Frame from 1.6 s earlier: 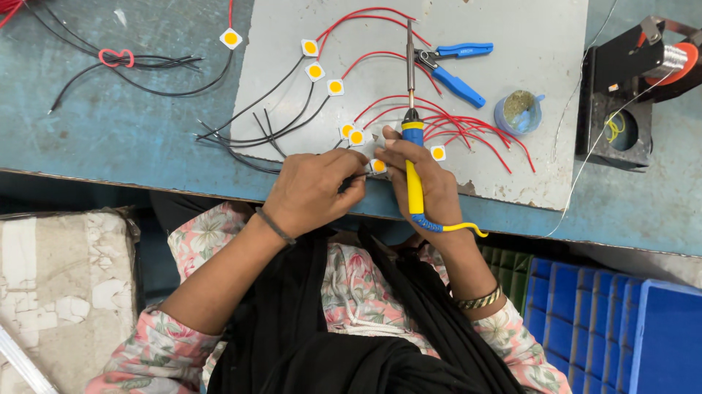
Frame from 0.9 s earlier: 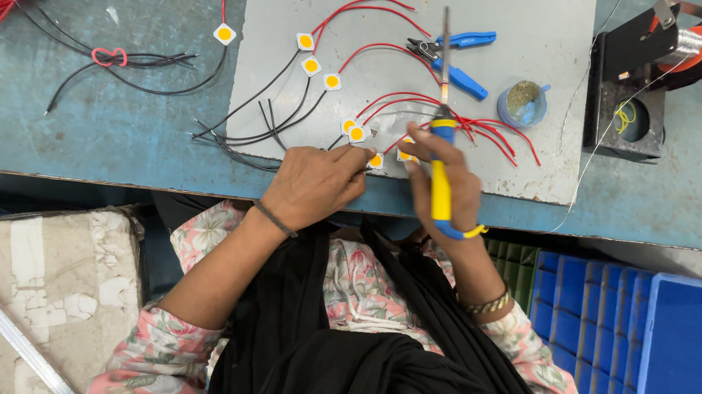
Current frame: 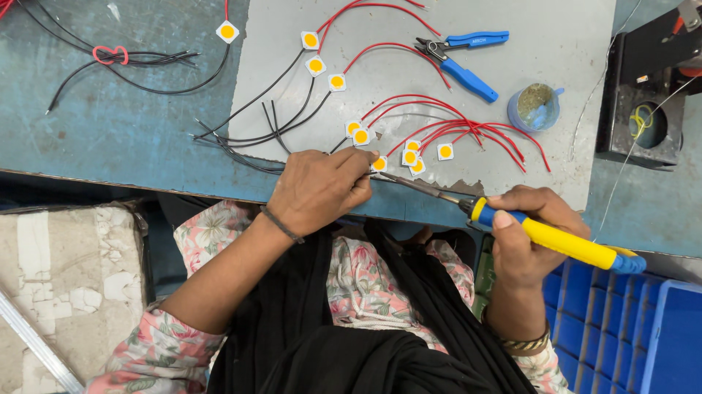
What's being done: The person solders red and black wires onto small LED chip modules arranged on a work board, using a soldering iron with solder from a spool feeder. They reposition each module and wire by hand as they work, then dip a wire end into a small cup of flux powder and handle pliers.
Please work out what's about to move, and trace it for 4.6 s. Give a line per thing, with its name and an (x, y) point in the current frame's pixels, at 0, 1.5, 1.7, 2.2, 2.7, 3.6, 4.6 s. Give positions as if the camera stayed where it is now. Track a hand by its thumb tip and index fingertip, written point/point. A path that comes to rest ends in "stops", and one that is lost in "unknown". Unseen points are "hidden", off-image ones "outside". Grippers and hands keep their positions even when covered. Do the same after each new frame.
yellow and blue soldering iron: (521, 224) (512, 212) (506, 210) (506, 207) (513, 203) (448, 130) (430, 142)
wired LED module: (378, 163) (380, 162) (380, 162) (379, 163) (379, 161) (361, 128) (360, 132)
wired LED module: (410, 158) (410, 158) (410, 158) (410, 158) (410, 158) (409, 154) (384, 159)
wired LED module: (353, 128) (353, 128) (353, 128) (353, 128) (353, 128) (343, 110) (340, 110)
left hand: (364, 176)/(369, 159) (364, 178)/(369, 161) (365, 177)/(370, 161) (366, 177)/(367, 163) (366, 177)/(368, 163) (351, 152)/(347, 131) (369, 181)/(362, 172)
right hand: (502, 215)/(501, 205) (485, 197)/(485, 188) (478, 197)/(479, 189) (480, 196)/(480, 189) (493, 194)/(490, 186) (407, 166)/(427, 136) (403, 172)/(410, 154)

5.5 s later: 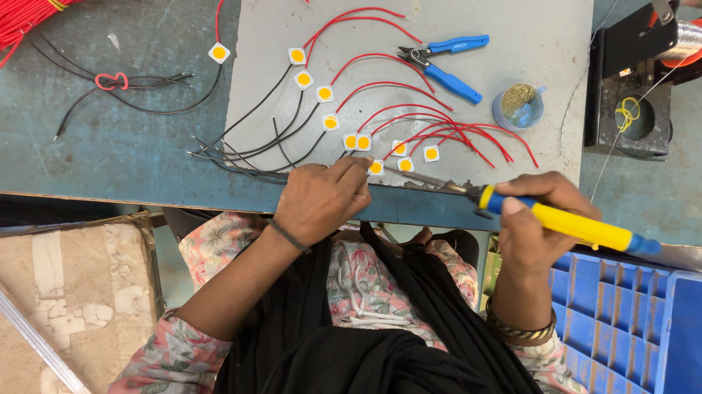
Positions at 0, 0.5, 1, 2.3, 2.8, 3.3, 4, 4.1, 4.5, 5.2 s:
yellow and blue soldering iron: (529, 211) (497, 202) (493, 200) (507, 200) (496, 197) (495, 197) (493, 204) (491, 207) (510, 200) (527, 202)
wired LED module: (375, 167) (376, 167) (377, 167) (376, 167) (377, 167) (378, 167) (379, 168) (378, 169) (377, 167) (367, 155)
right hand: (516, 200)/(513, 188) (476, 192)/(476, 182) (471, 193)/(469, 181) (478, 190)/(477, 180) (472, 189)/(470, 179) (473, 190)/(470, 179) (468, 195)/(465, 184) (465, 198)/(462, 186) (487, 191)/(483, 181) (517, 194)/(513, 185)

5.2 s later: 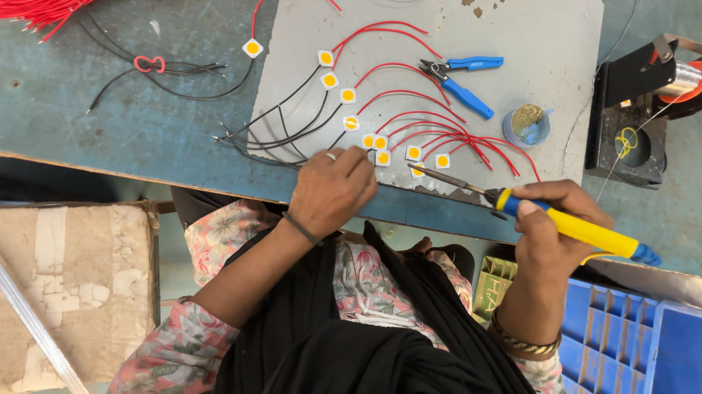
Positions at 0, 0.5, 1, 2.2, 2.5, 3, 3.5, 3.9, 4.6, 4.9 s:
yellow and blue soldering iron: (537, 213) (561, 228) (565, 234) (467, 136) (471, 120) (482, 116) (494, 128) (495, 133) (699, 215) outside
small bunch of black wires: (158, 67) (158, 67) (158, 67) (158, 67) (158, 67) (158, 67) (158, 67) (158, 67) (173, 86) (207, 113)
wired LED module: (383, 159) (377, 152) (377, 152) (354, 131) (341, 123) hidden hidden hidden hidden hidden
wired LED module: (252, 48) (252, 48) (323, 83) (333, 81) (328, 82) hidden hidden hidden hidden hidden
wired LED module: (329, 80) (329, 80) (329, 80) (339, 97) (332, 96) hidden hidden hidden hidden hidden
wired LED module: (351, 123) (351, 123) (351, 123) (348, 111) (341, 108) hidden hidden hidden hidden hidden
left hand: (371, 177)/(363, 174) (246, 74)/(227, 73) (323, 126)/(293, 97) (318, 128)/(305, 111) (313, 117)/(305, 107) outside unknown
right hand: (528, 204)/(524, 196) (564, 225)/(557, 218) (568, 229)/(560, 223) (447, 164)/(455, 134) (440, 149)/(453, 119) (439, 147)/(464, 116) (452, 157)/(474, 127) (461, 143)/(481, 119) (674, 223)/outside outside

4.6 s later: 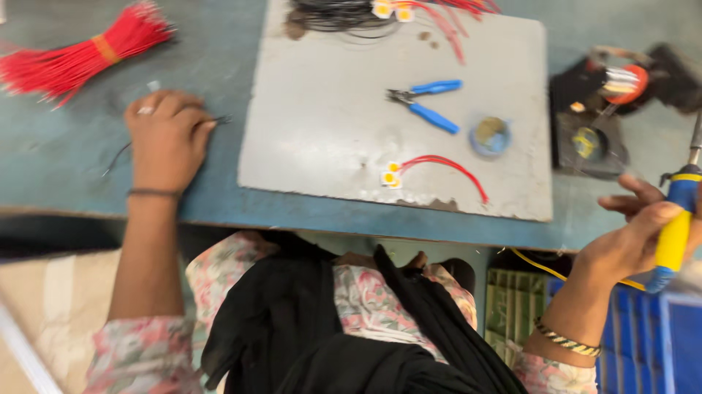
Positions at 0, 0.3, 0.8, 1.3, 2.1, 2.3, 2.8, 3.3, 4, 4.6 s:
yellow and blue soldering iron: (682, 202) outside outside outside stops
small bunch of black wires: (170, 129) (206, 150) (273, 190) (463, 216) (455, 181) (451, 193) (441, 225) (415, 213) (419, 204) (365, 211)
left hand: (217, 119)/(212, 116) (178, 155)/(172, 151) (278, 195)/(271, 192) (459, 214)/(456, 206) (430, 194)/(434, 216) (376, 234)/(379, 248) (433, 248)/(438, 228) (414, 224)/(425, 218) (415, 209)/(423, 206) (368, 217)/(373, 217)
right hand: (660, 213)/(689, 187) outside outside (509, 245)/(498, 204) (504, 151)/(491, 158) (658, 148)/(627, 147) (450, 220)/(444, 219) (427, 212)/(439, 185) (424, 206)/(427, 181) (424, 130)/(428, 73)

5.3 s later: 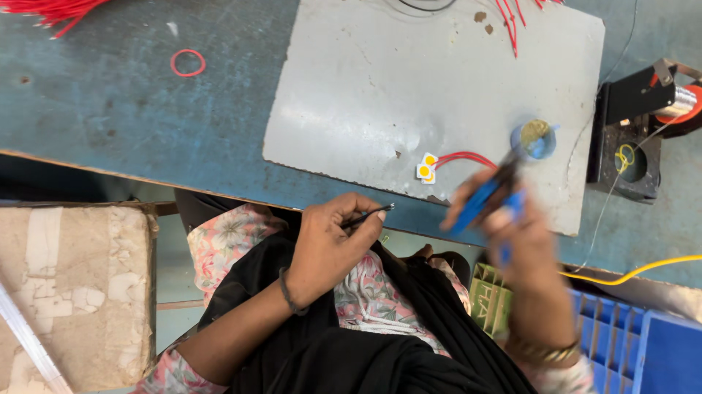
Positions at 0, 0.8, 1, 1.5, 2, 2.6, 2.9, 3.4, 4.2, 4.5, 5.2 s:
blue-handled cutting pliers: (494, 202) (417, 268) (416, 269) (416, 267) (417, 268) (420, 269) stops
small bunch of black wires: (367, 216) (378, 229) (377, 229) (377, 230) (377, 233) (388, 244) (393, 251) (397, 250) (399, 256) stops
left hand: (379, 216)/(377, 216) (390, 237)/(393, 238) (389, 238)/(393, 239) (389, 236)/(392, 239) (389, 239)/(391, 242) (389, 243)/(393, 246) (391, 252)/(395, 248) (394, 250)/(398, 246) (395, 252)/(400, 248) stops
right hand: (501, 207)/(482, 176) (399, 279)/(394, 251) (399, 279)/(393, 252) (397, 277)/(392, 257) (397, 277)/(396, 258) (404, 287)/(399, 259) (401, 292)/(395, 258) (402, 295)/(399, 263) (402, 300)/(401, 267) stops

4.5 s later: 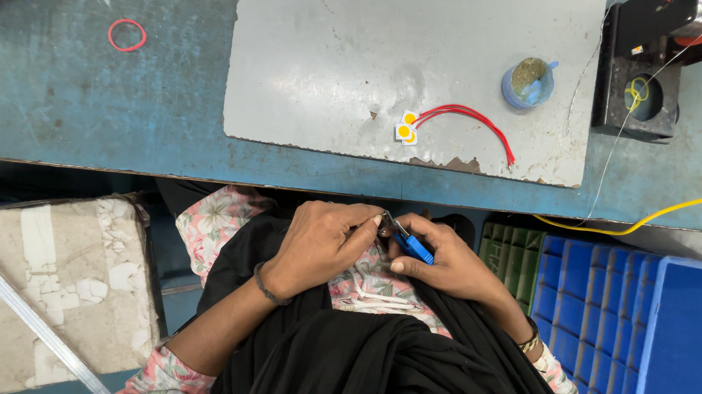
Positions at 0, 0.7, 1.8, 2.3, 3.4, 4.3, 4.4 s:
blue-handled cutting pliers: (409, 241) (408, 240) (392, 4) (394, 3) (414, 9) stops
small bunch of black wires: (381, 224) (379, 225) hidden hidden (437, 145) (390, 190) (385, 185)
left hand: (375, 222)/(382, 216) (373, 223)/(381, 221) (317, 264)/(320, 257) (336, 217)/(351, 213) (425, 172)/(425, 156) (388, 198)/(394, 186) (376, 194)/(382, 182)
right hand: (390, 267)/(387, 235) (389, 265)/(388, 238) (335, 14)/outside (351, 21)/outside (447, 134)/(433, 123) (410, 180)/(415, 159) (441, 159)/(470, 124)

